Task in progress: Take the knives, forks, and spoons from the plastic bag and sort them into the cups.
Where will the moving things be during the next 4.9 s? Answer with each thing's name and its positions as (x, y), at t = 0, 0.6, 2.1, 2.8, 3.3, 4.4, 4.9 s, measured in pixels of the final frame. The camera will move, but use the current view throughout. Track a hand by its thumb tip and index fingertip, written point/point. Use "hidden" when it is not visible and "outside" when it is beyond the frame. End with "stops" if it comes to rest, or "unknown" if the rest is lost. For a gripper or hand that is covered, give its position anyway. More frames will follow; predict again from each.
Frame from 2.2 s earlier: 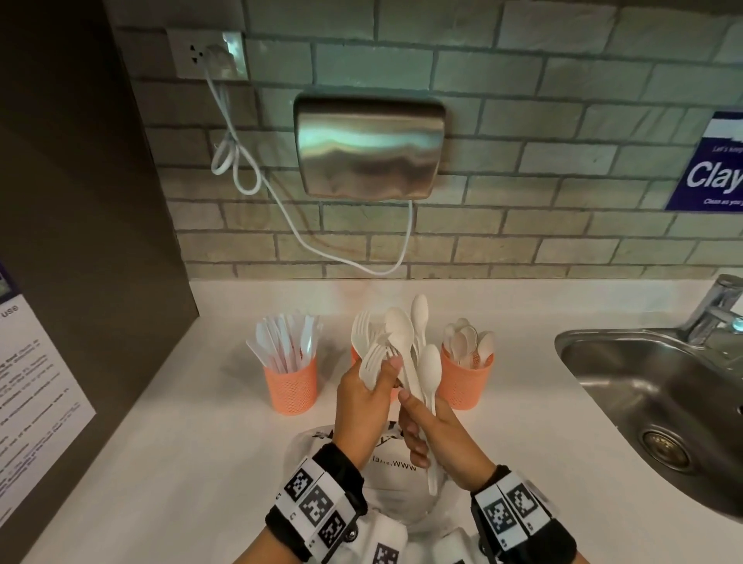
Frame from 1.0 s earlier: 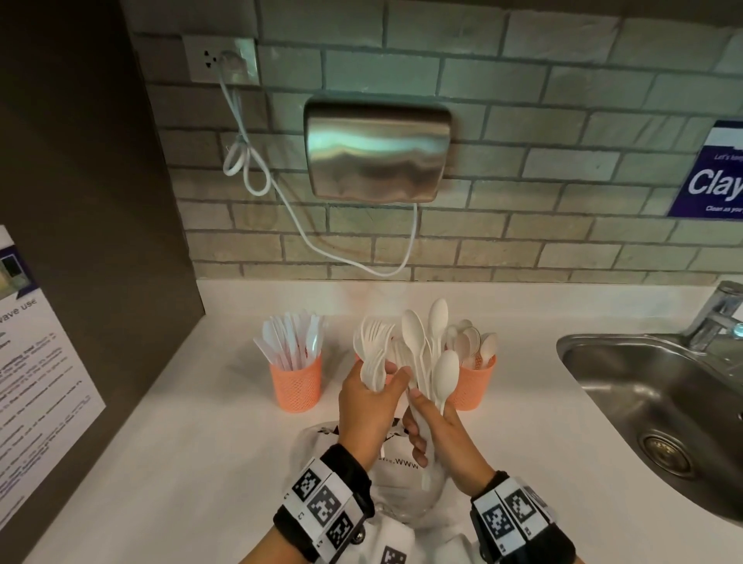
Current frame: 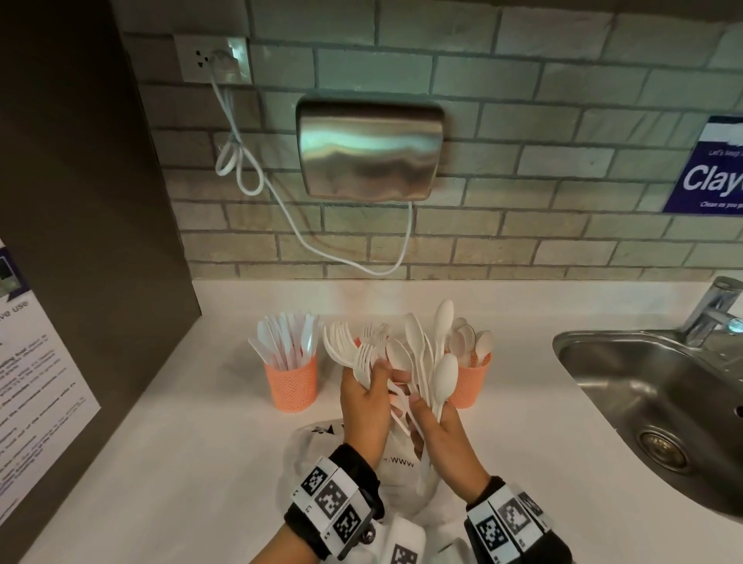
bunch of white plastic forks: (358, 363) (332, 258) (369, 288) (381, 337) hidden hidden hidden
bunch of white plastic spoons: (430, 366) (461, 353) (473, 344) (471, 342) (476, 341) hidden hidden
left hand: (380, 357)/(386, 356) (350, 251)/(357, 272) (387, 298)/(387, 299) (384, 312)/(390, 308) (407, 341)/(377, 315) unknown
right hand: (411, 392)/(406, 422) (452, 380)/(434, 379) (475, 367)/(457, 393) (476, 364)/(455, 384) (479, 367)/(471, 372) unknown

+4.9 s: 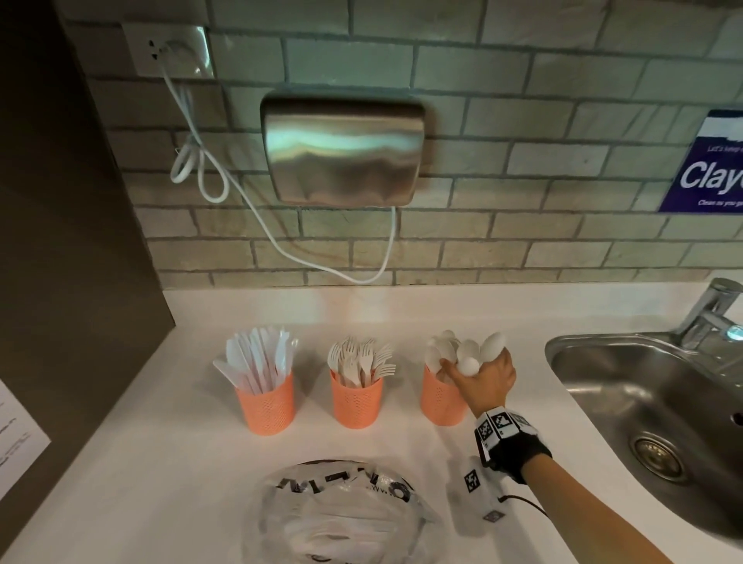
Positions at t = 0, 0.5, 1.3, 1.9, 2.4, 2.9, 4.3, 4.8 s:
clear printed plastic bag: (339, 515) (339, 515) (339, 515) (339, 515) (339, 515) (339, 515) (316, 534) (322, 527)
bunch of white plastic knives: hidden hidden hidden hidden hidden hidden (321, 535) (346, 531)

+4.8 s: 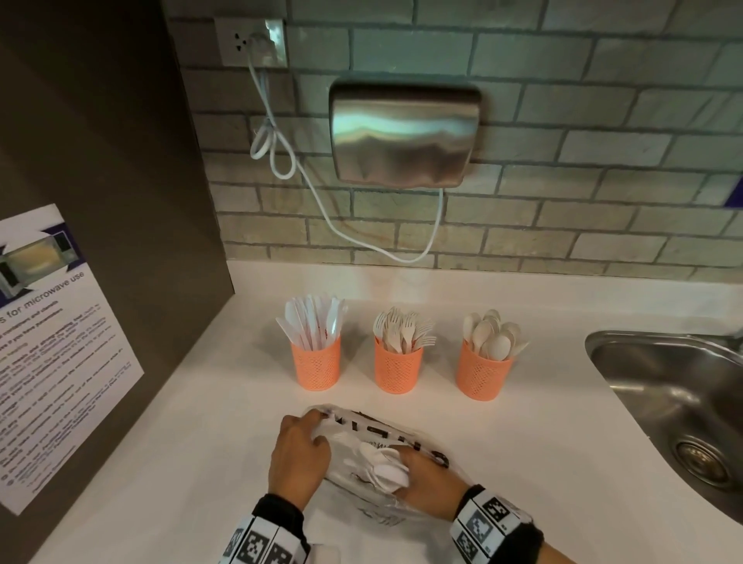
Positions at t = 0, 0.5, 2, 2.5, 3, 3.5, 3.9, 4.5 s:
clear printed plastic bag: (366, 465) (366, 466) (402, 466) stops
bunch of white plastic knives: (387, 471) (386, 472) (473, 415) (456, 445) (445, 439) (419, 395) (404, 376) (337, 323)
small bunch of white plastic forks: hidden hidden (479, 392) (444, 420) (438, 435) (433, 429) (430, 412) (461, 403)
left hand: (315, 437)/(325, 409) (323, 432)/(346, 414) (336, 459)/(339, 434) (411, 377)/(416, 380) (427, 380)/(422, 404) (395, 356)/(395, 368) (398, 346)/(395, 349) (349, 307)/(361, 312)
right hand: (372, 488)/(363, 457) (368, 486)/(358, 455) (438, 394)/(454, 399) (415, 436)/(405, 438) (417, 454)/(414, 440) (413, 449)/(421, 451) (412, 433)/(418, 439) (445, 429)/(444, 403)

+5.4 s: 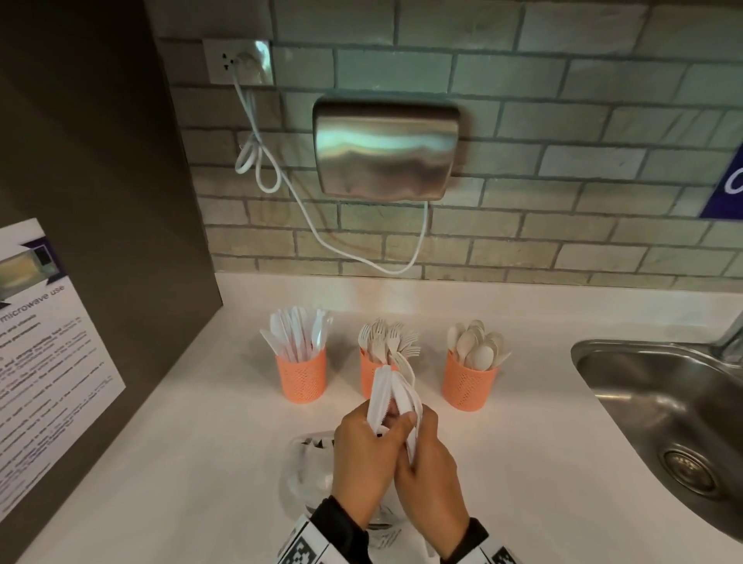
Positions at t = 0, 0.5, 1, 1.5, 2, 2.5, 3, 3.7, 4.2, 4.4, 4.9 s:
bunch of white plastic knives: (380, 407) (374, 406) (367, 389) (264, 264) (304, 316) hidden hidden hidden hidden hidden hidden
small bunch of white plastic forks: (409, 401) (406, 405) (406, 409) (429, 410) (458, 410) (445, 407) (420, 392) (355, 396) (387, 389) (356, 372) (379, 393)
white plastic spoon: hidden hidden (400, 392) (443, 410) (480, 407) (465, 393) (441, 383) (439, 397) (433, 383) (446, 381) (431, 385)
left hand: (412, 411)/(409, 410) (397, 395)/(393, 391) (381, 380)/(394, 400) (273, 250)/(285, 254) (319, 303)/(322, 306) (321, 310)/(314, 289) (439, 400)/(424, 404) (337, 348)/(357, 343) (393, 362)/(404, 380) (350, 335)/(367, 349) (423, 377)/(418, 389)
right hand: (391, 432)/(399, 403) (382, 431)/(399, 407) (398, 445)/(397, 426) (417, 435)/(404, 437) (450, 430)/(432, 456) (445, 406)/(412, 436) (427, 400)/(408, 437) (420, 421)/(396, 426) (414, 398)/(386, 431) (423, 389)/(389, 399) (419, 386)/(382, 407)

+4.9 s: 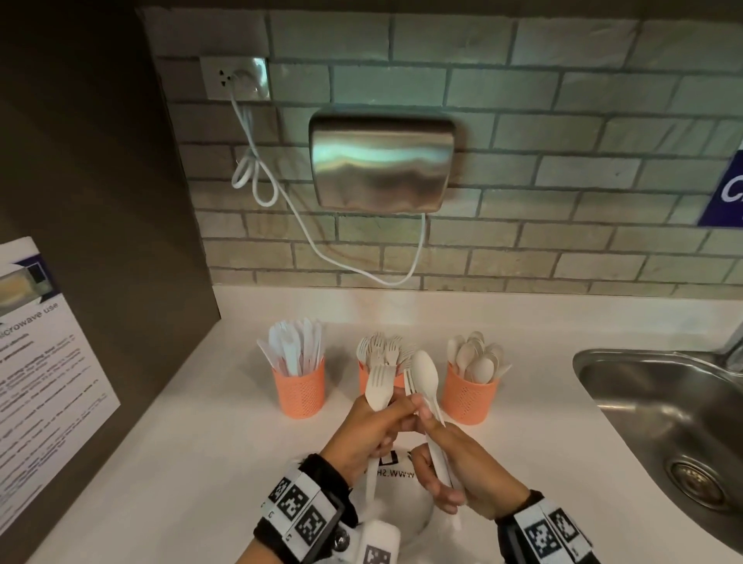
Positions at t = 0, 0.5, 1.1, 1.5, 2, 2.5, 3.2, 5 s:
small bunch of white plastic forks: (377, 409) (402, 410) (382, 304) (390, 329) (398, 340) (394, 326) hidden hidden
white plastic spoon: (430, 401) (445, 402) (506, 390) (525, 403) (509, 396) (509, 402) (499, 396) hidden
left hand: (422, 393)/(416, 405) (432, 393)/(439, 408) (391, 286)/(397, 282) (397, 319)/(407, 310) (403, 338)/(411, 335) (401, 323)/(402, 322) (415, 362)/(408, 328) unknown
right hand: (417, 403)/(380, 424) (432, 407)/(398, 434) (516, 394)/(486, 401) (525, 401)/(506, 404) (506, 399)/(491, 403) (509, 405)/(493, 409) (507, 395)/(483, 400) unknown

